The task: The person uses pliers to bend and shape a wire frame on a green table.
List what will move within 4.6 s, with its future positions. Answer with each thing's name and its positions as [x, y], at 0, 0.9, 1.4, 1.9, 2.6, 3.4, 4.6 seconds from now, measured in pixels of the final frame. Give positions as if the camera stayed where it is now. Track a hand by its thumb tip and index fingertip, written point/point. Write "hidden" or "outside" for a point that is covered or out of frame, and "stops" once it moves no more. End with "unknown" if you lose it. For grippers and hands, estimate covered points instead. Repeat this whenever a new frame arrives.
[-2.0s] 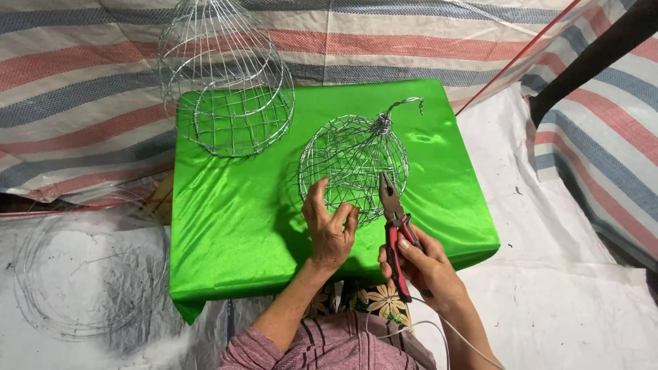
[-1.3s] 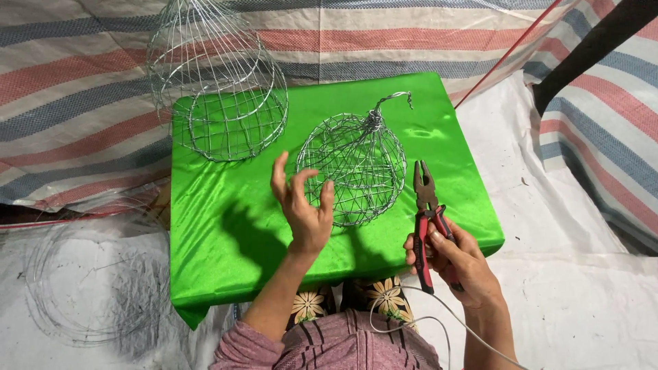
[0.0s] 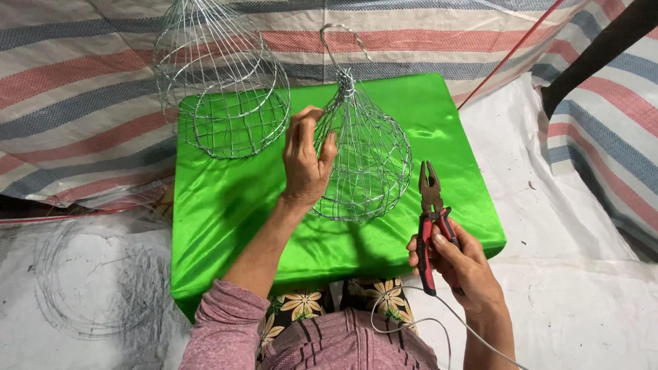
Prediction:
red-handled pliers: [433, 214] [375, 213] [357, 204] [359, 194] [359, 212] [344, 196] [402, 203]
teardrop wire cage with hook: [357, 154] [331, 155] [332, 155] [332, 154] [330, 156] [332, 153] [337, 152]
left hand: [329, 131]/[323, 117] [324, 158]/[311, 144] [333, 178]/[318, 164] [342, 177]/[322, 161] [329, 174]/[317, 165] [324, 171]/[321, 170] [324, 144]/[313, 148]
right hand: [434, 235]/[425, 233] [383, 236]/[374, 235] [369, 221]/[362, 222] [363, 214]/[357, 217] [369, 235]/[355, 227] [344, 214]/[336, 208] [402, 225]/[397, 223]

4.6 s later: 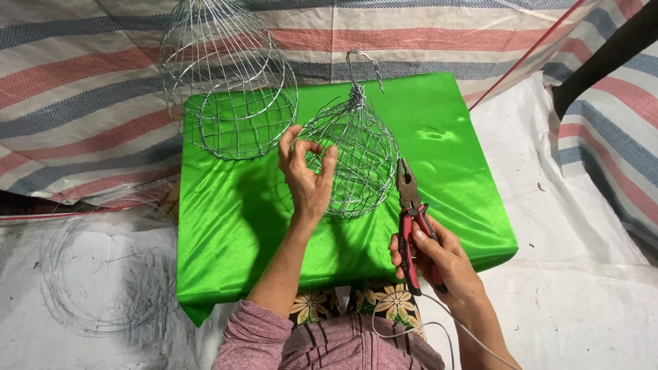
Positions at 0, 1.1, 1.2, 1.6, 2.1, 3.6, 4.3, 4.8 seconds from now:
red-handled pliers: [412, 211] [389, 228] [382, 225] [364, 214] [369, 207] [382, 221] [392, 220] [387, 213]
left hand: [332, 148]/[321, 152] [322, 161]/[318, 161] [335, 179]/[325, 175] [348, 179]/[326, 163] [345, 176]/[328, 167] [368, 149]/[340, 109] [374, 149]/[342, 108] [374, 137]/[348, 105]
right hand: [412, 233]/[406, 230] [396, 252]/[398, 257] [390, 250]/[393, 254] [376, 233]/[367, 232] [378, 224]/[366, 226] [385, 241]/[378, 240] [395, 242]/[384, 237] [390, 233]/[385, 238]

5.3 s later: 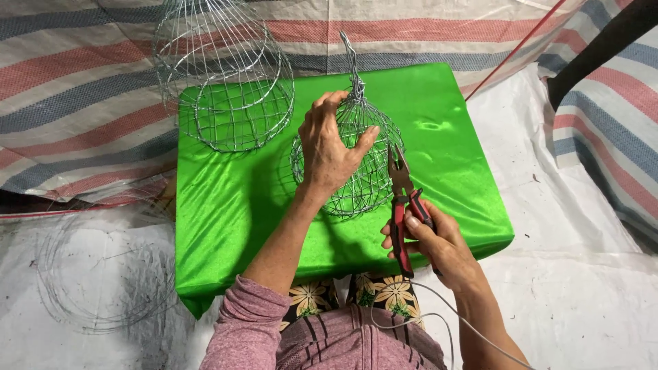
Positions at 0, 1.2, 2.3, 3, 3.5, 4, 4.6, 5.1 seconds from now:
red-handled pliers: [403, 196] [419, 187] [409, 120] [416, 152] [397, 172] [390, 213] [370, 201] [378, 207]
left hand: [377, 128]/[346, 93] [361, 128]/[330, 97] [346, 156]/[314, 144] [331, 136]/[316, 115] [326, 138]/[317, 116] [351, 175]/[348, 165] [357, 177]/[349, 179] [354, 173]/[350, 178]
right hand: [409, 218]/[401, 220] [422, 209]/[414, 207] [405, 140]/[404, 142] [407, 178]/[405, 174] [389, 195]/[388, 191] [397, 235]/[389, 239] [381, 218]/[370, 219] [394, 226]/[378, 227]

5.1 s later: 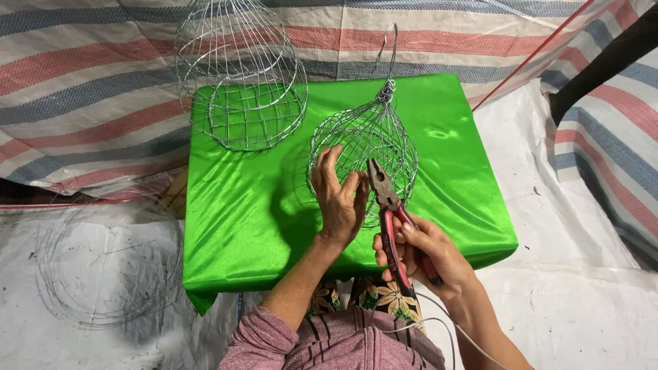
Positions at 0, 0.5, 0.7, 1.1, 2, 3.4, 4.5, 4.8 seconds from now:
red-handled pliers: [390, 208] [398, 204] [394, 197] [397, 192] [407, 195] [455, 215] [394, 227] [377, 216]
teardrop wire cage with hook: [365, 158] [364, 157] [366, 157] [366, 157] [369, 160] [367, 155] [368, 146] [367, 145]
left hand: [365, 175]/[360, 180] [374, 169]/[350, 146] [375, 163]/[348, 135] [376, 166]/[351, 137] [387, 168]/[353, 135] [357, 144]/[342, 154] [333, 162]/[341, 169] [361, 179]/[352, 173]
right hand: [405, 227]/[389, 227] [410, 225]/[399, 225] [405, 217]/[394, 217] [408, 210]/[393, 211] [421, 215]/[407, 216] [459, 237]/[450, 235] [404, 251]/[392, 247] [385, 238]/[371, 232]

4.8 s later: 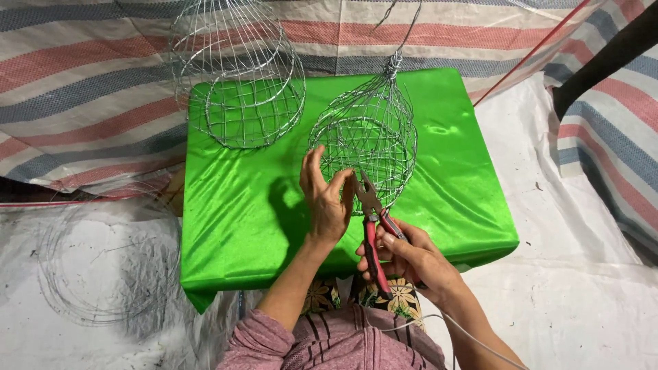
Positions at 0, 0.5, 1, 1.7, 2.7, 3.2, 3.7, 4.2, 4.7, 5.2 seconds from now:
red-handled pliers: [374, 215] [371, 202] [373, 207] [395, 215] [409, 215] [426, 215] [414, 208] [418, 204] [417, 214] [415, 215]
left hand: [359, 176]/[350, 171] [355, 181]/[348, 188] [351, 179]/[346, 183] [363, 179]/[352, 182] [357, 184]/[350, 181] unknown
right hand: [382, 237]/[368, 230] [384, 217]/[372, 221] [384, 224]/[373, 226] [403, 237]/[389, 230] [418, 234]/[408, 235] [434, 234]/[422, 235] [420, 223]/[409, 227] [423, 224]/[412, 221] [426, 230]/[417, 237] [424, 233]/[417, 239]

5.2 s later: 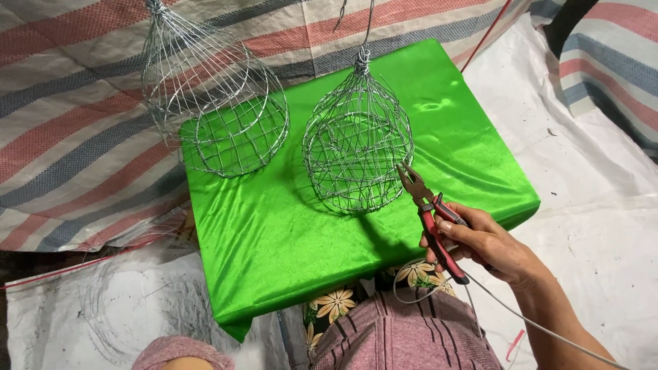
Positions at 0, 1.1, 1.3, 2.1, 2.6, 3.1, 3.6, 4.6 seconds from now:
red-handled pliers: [427, 207] [423, 200] [425, 201] [418, 203] [414, 200] [435, 202] [448, 208] [388, 230]
left hand: [209, 319]/[231, 311] [255, 360]/[250, 316] [274, 349]/[255, 311] [370, 169]/[354, 167] [370, 172]/[359, 185] [363, 166]/[358, 179] [321, 146]/[326, 161] [339, 195]/[336, 195]
right hand: [440, 223]/[435, 230] [433, 215]/[425, 220] [435, 218]/[427, 221] [431, 220]/[424, 223] [422, 214]/[414, 218] [450, 220]/[439, 219] [456, 230]/[446, 225] [401, 247]/[389, 243]

